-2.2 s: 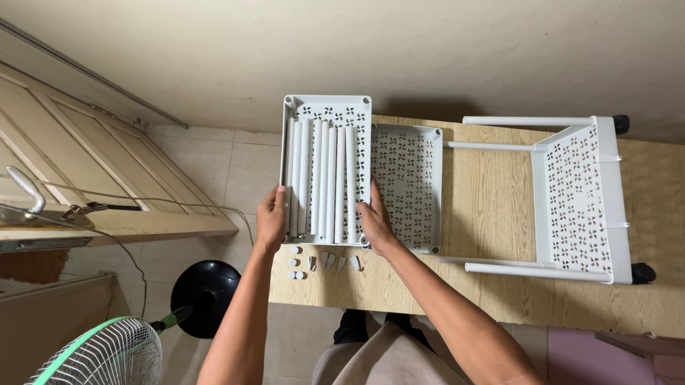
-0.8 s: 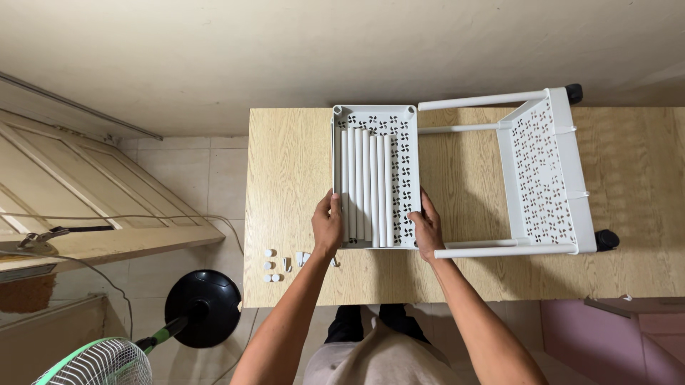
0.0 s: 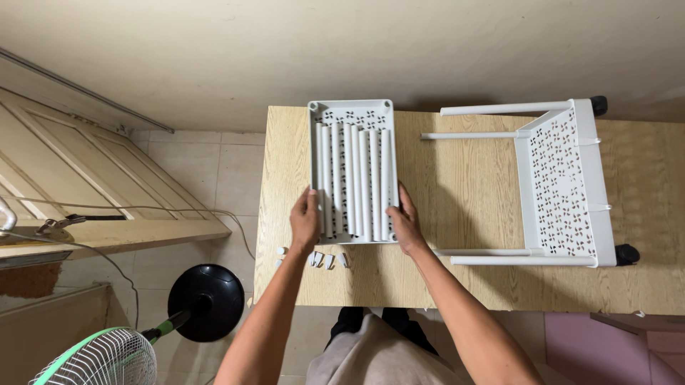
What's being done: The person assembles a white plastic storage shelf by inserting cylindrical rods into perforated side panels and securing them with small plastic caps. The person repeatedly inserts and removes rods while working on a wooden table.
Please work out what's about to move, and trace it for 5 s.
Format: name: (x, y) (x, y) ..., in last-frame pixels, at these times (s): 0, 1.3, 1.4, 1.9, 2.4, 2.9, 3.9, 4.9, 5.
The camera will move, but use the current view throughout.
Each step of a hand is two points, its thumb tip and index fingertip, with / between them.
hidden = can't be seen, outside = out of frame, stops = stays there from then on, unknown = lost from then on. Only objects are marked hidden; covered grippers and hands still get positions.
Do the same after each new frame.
white perforated tray holding rods: (352, 172) (307, 172) stops
white perforated tray with black wheels: (563, 185) (563, 185) (563, 185) (563, 185) (563, 185) (563, 185) (563, 185) (546, 176) (545, 175)
white plastic rod: (521, 261) (521, 261) (521, 261) (521, 261) (521, 261) (521, 261) (482, 249) (491, 250) (492, 249)
left hand: (312, 193)/(311, 186) (262, 190)/(268, 187) (263, 190)/(268, 186) (266, 191)/(269, 188) (281, 210)/(258, 193) (484, 276)/(477, 243) (446, 251)/(425, 247) (488, 254)/(455, 245) (487, 253)/(455, 246)
right hand: (388, 211)/(393, 178) (344, 206)/(354, 183) (344, 206)/(354, 182) (344, 205)/(357, 186) (406, 213)/(416, 177) (521, 241)/(531, 217) (512, 252)/(516, 238) (535, 236)/(539, 213) (539, 238)/(539, 220)

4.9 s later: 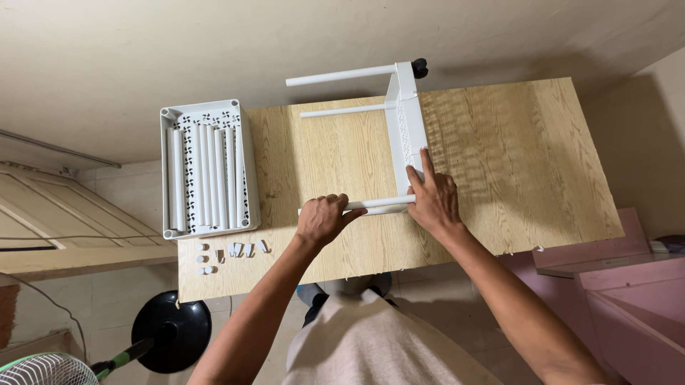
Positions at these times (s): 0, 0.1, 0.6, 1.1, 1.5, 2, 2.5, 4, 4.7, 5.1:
white plastic rod: (356, 205) (356, 205) (357, 205) (359, 206) (359, 200) (354, 201) (268, 172) (213, 164) (215, 178) (215, 178)
left hand: (364, 212)/(340, 211) (364, 211)/(339, 211) (364, 213)/(334, 220) (353, 216)/(337, 212) (354, 210)/(333, 212) (342, 212)/(330, 213) (276, 201)/(273, 203) (236, 182)/(224, 188) (253, 195)/(244, 200) (331, 227)/(327, 209)
right hand: (413, 191)/(411, 169) (417, 192)/(413, 176) (415, 188)/(420, 191) (416, 192)/(420, 193) (418, 192)/(419, 193) (408, 195)/(411, 165) (369, 182)/(377, 155) (337, 201)/(338, 181) (356, 200)/(357, 178) (369, 211)/(371, 189)

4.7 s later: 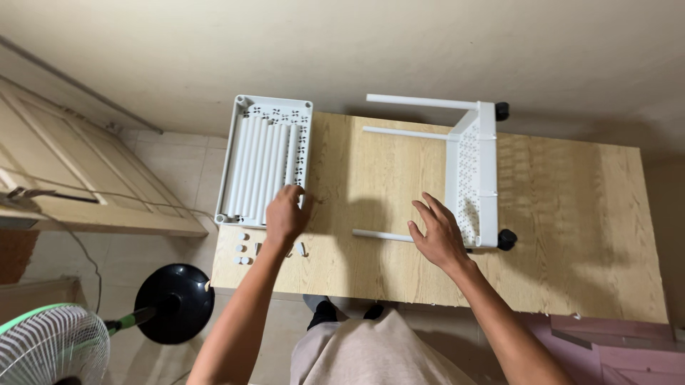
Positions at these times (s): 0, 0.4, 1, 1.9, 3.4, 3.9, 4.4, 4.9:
white perforated tray with black wheels: (473, 176) (473, 176) (473, 176) (473, 176) (476, 156) (469, 159) stops
white plastic rod: (397, 237) (397, 237) (397, 239) (395, 243) (395, 191) (392, 182) (390, 181) (387, 179)
left hand: (312, 194)/(302, 196) (374, 242)/(373, 224) (366, 237)/(365, 234) (385, 248)/(365, 245) (386, 200)/(347, 209) (392, 196)/(356, 196) (413, 197)/(380, 193) (410, 196)/(377, 192)
right hand: (411, 224)/(416, 203) (422, 238)/(428, 217) (432, 249)/(439, 227) (459, 265)/(457, 249) (479, 180)/(490, 183) (461, 197)/(473, 162) (467, 179)/(480, 181) (472, 182)/(479, 186)

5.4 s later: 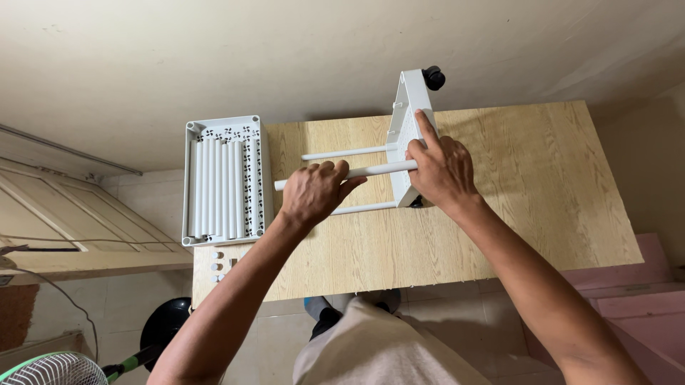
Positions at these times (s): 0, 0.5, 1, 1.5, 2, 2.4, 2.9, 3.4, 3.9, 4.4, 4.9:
left hand: (362, 179)/(334, 182) (364, 173)/(336, 176) (361, 179)/(329, 187) (355, 181)/(322, 179) (355, 181)/(317, 193) (349, 180)/(322, 174) (349, 182)/(322, 193) (347, 180)/(320, 187) (342, 183)/(322, 174) (346, 185)/(326, 190) (348, 182)/(328, 180)
right hand: (412, 154)/(421, 159) (407, 156)/(416, 121) (414, 153)/(419, 121) (417, 159)/(434, 114) (419, 160)/(440, 116) (423, 164)/(442, 116) stops

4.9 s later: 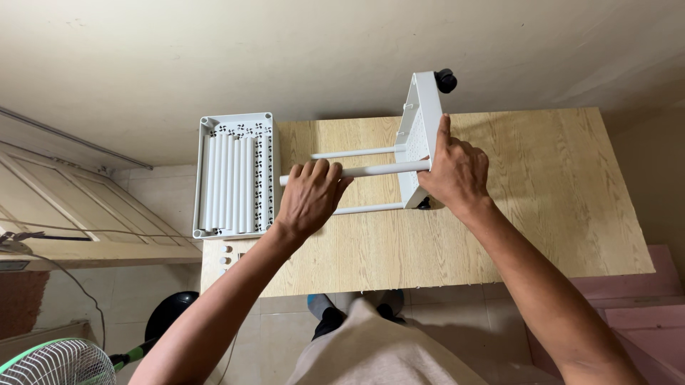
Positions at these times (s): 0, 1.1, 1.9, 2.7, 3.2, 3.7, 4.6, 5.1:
white perforated tray with black wheels: (420, 137) (413, 139) (413, 141) (414, 144) (424, 145) (424, 145) (434, 151) (416, 148)
white plastic rod: (355, 172) (251, 164) (251, 175) (258, 183) (258, 183) (258, 183) hidden hidden
white plastic rod: (360, 210) (360, 210) (360, 210) (360, 210) (361, 212) (361, 214) (364, 230) (361, 224)
left hand: (352, 182)/(332, 178) (261, 181)/(257, 190) (263, 186)/(265, 203) (289, 191)/(284, 185) (339, 222)/(340, 212) (336, 220)/(339, 216) (352, 236)/(341, 230) (352, 233)/(337, 229)
right hand: (426, 168)/(449, 117) (427, 159)/(448, 115) (432, 162)/(453, 115) (424, 160)/(446, 121) (385, 224)/(386, 189) (408, 221)/(417, 204) (449, 110)/(458, 100) (411, 91)/(414, 62)

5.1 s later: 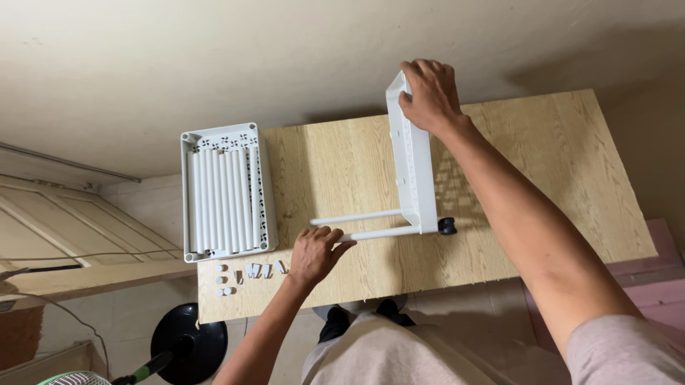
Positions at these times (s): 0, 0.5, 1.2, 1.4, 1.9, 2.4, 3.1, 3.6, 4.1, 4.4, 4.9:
left hand: (353, 243)/(338, 240) (357, 242)/(342, 241) (364, 239)/(342, 237) (365, 236)/(341, 237) (370, 238)/(341, 246) (366, 237)/(345, 237) (370, 232)/(341, 243) (365, 237)/(341, 236) (367, 231)/(345, 227) (368, 234)/(345, 233) (376, 235)/(344, 238)
right hand: (404, 94)/(405, 64) (399, 118)/(399, 90) (390, 218)/(408, 195) (391, 238)/(414, 204) (419, 220)/(423, 217) (416, 214)/(432, 175) (419, 218)/(440, 176) (419, 220)/(440, 177) (417, 219)/(444, 176) (421, 219)/(441, 176) (417, 224)/(444, 176)

